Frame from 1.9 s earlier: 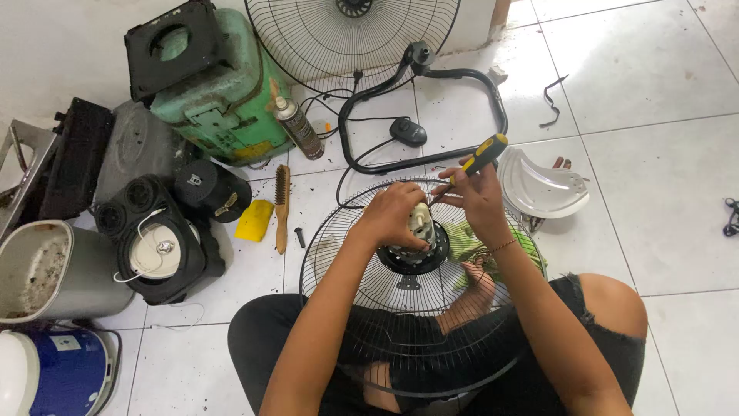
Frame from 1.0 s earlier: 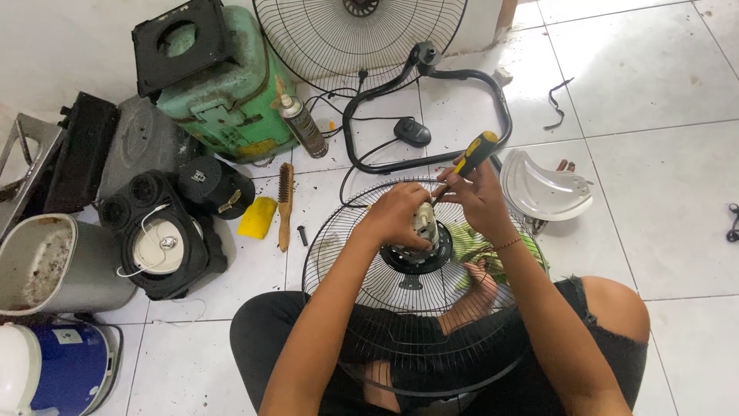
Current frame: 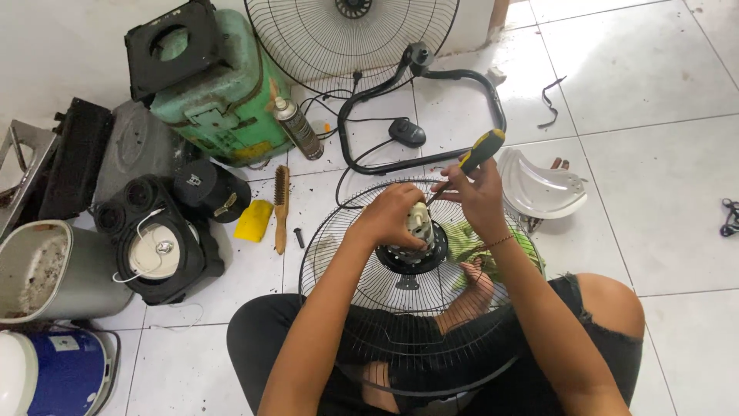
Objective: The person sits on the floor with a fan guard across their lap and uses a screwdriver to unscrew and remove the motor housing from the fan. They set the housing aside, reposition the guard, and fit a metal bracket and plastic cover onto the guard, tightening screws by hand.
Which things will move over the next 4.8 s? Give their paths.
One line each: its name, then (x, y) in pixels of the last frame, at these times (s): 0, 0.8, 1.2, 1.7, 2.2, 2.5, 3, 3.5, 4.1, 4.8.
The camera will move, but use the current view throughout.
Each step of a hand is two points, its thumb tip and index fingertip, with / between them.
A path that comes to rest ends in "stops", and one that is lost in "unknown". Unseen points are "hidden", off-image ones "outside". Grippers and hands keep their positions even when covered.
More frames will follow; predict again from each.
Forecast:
yellow and black screwdriver: (471, 161) (458, 162) (439, 162) (429, 162) (427, 162) (424, 163) (417, 166) (423, 163) (417, 163) (417, 164)
right hand: (454, 169)/(463, 160) (442, 175)/(449, 160) (420, 180)/(441, 154) (432, 157)/(438, 118) (409, 166)/(427, 125) (407, 155)/(415, 126) (413, 151)/(404, 127) (410, 152)/(414, 124) (412, 147)/(405, 125) (416, 144)/(400, 130)

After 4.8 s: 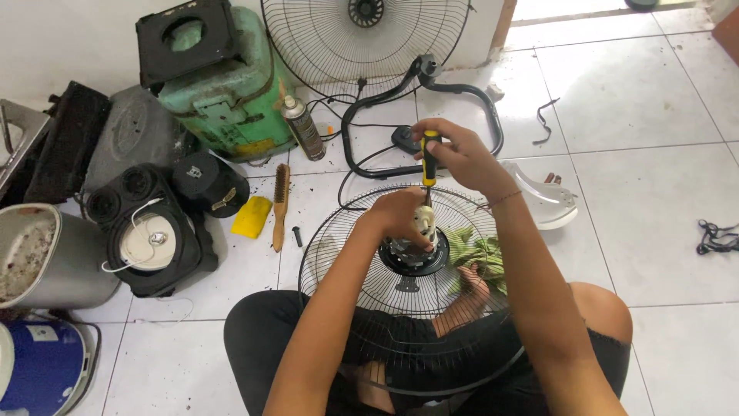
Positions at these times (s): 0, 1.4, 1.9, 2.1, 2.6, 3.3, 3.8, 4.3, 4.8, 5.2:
yellow and black screwdriver: (430, 165) (427, 164) (430, 165) (427, 165) (431, 166) (430, 164) (434, 165) (476, 154) (453, 213) (463, 212)
left hand: (427, 251)/(423, 209) (425, 251)/(422, 210) (428, 251)/(425, 209) (427, 251)/(425, 209) (428, 254)/(424, 209) (428, 250)/(424, 208) (428, 251)/(426, 207) (430, 250)/(430, 207) (310, 197)/(306, 196) (300, 255)/(297, 250)
right hand: (430, 146)/(415, 131) (423, 148)/(414, 119) (423, 144)/(424, 133) (425, 144)/(413, 125) (423, 141)/(421, 132) (423, 143)/(423, 129) (427, 152)/(438, 120) (475, 164)/(470, 177) (454, 225)/(452, 206) (465, 221)/(460, 209)

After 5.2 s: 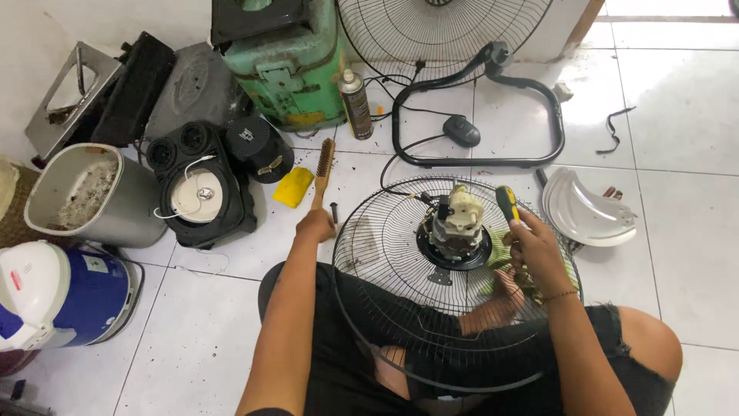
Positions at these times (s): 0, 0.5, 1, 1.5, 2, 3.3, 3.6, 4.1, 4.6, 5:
yellow and black screwdriver: (512, 214) (507, 214) (511, 215) (511, 215) (510, 214) (506, 189) (465, 164) (442, 175) (444, 169) (458, 163)
left hand: (333, 233)/(331, 228) (352, 244)/(331, 243) (345, 238)/(338, 240) (332, 232)/(331, 232) (339, 236)/(332, 235) (439, 202)/(446, 199) (438, 202)/(445, 196) (438, 201)/(443, 195) (438, 197)/(440, 190) (429, 216)/(438, 209)
right hand: (512, 223)/(508, 210) (509, 225)/(509, 210) (511, 225)/(510, 211) (511, 225)/(509, 212) (510, 225)/(511, 211) (488, 199)/(495, 211) (451, 180)/(466, 179) (443, 195)/(467, 183) (442, 190)/(460, 189) (449, 180)/(456, 184)

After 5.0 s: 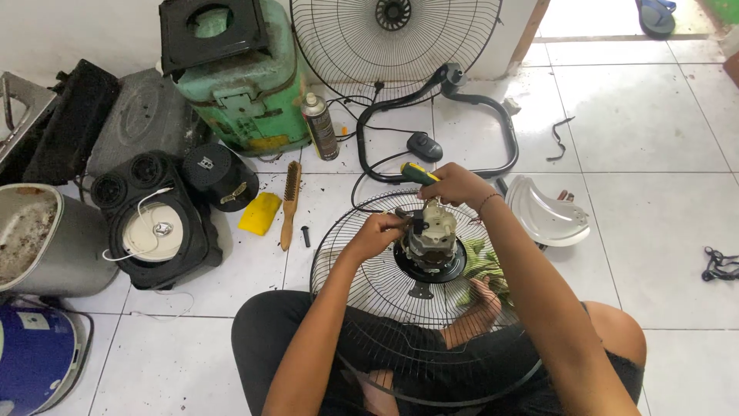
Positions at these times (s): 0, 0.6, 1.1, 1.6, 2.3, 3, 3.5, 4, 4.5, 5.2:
yellow and black screwdriver: (427, 179) (415, 191) (416, 192) (410, 199) (410, 200) (407, 200) (407, 192) (427, 173) (424, 183) (438, 148)
left hand: (402, 233)/(410, 225) (410, 238)/(417, 224) (401, 225)/(415, 221) (411, 220)/(416, 219) (412, 224)/(417, 222) (413, 224)/(418, 222) (412, 225)/(418, 222) (411, 225)/(418, 222) (412, 224)/(418, 224) (409, 230)/(418, 222)
right hand: (420, 197)/(427, 200) (420, 207)/(430, 199) (421, 212)/(434, 207) (421, 212)/(431, 204) (423, 214)/(431, 208) (425, 215)/(434, 207) (421, 216)/(426, 203) (416, 181)/(426, 192) (414, 193)/(426, 202) (432, 147)/(445, 121)

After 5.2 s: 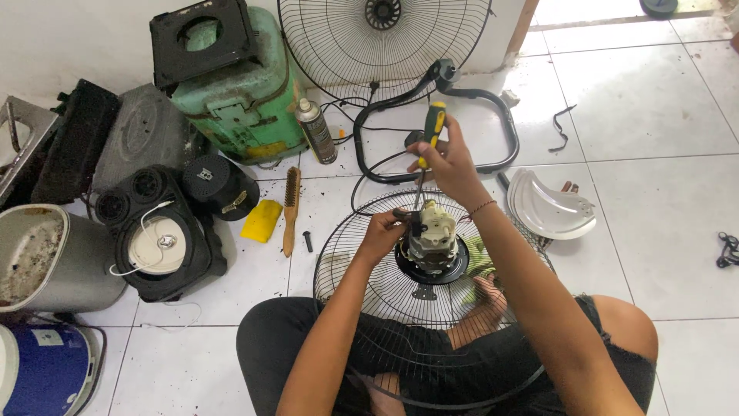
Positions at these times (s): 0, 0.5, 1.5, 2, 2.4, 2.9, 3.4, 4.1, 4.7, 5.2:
yellow and black screwdriver: (428, 144) (422, 157) (418, 160) (420, 162) (418, 161) (418, 167) (415, 168) (424, 163) (548, 203) (551, 223)
right hand: (422, 144)/(434, 117) (415, 155)/(427, 121) (411, 161)/(420, 128) (412, 163)/(423, 127) (412, 164)/(420, 130) (403, 178)/(420, 122) (409, 156)/(406, 121) (415, 154)/(427, 116) (565, 187)/(592, 162) (577, 208)/(582, 193)

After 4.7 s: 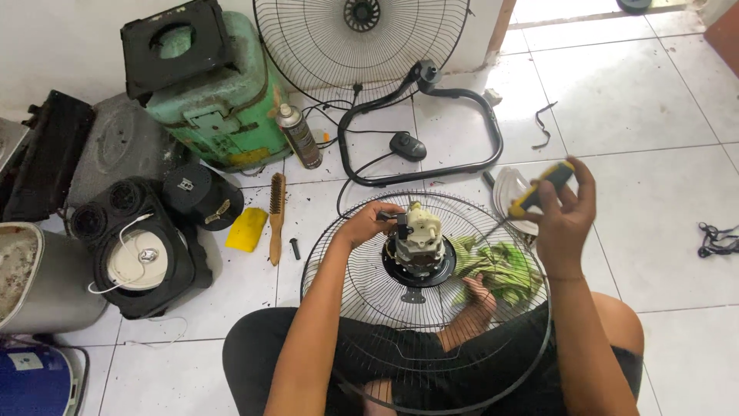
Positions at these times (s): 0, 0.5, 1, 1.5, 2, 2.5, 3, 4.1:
yellow and black screwdriver: (529, 200) (534, 220) (529, 220) (534, 223) (541, 220) (537, 220) (541, 221) (537, 363)
left hand: (399, 225)/(407, 217) (398, 229)/(407, 219) (397, 229)/(405, 225) (397, 229)/(402, 226) (393, 228)/(407, 221) (395, 228)/(408, 222) (387, 204)/(389, 204) (302, 229)/(310, 243)
right hand: (545, 184)/(569, 159) (558, 204)/(562, 189) (552, 207)/(556, 189) (562, 208)/(563, 196) (569, 207)/(565, 199) (562, 207)/(559, 197) (565, 208)/(556, 202) (511, 360)/(513, 353)

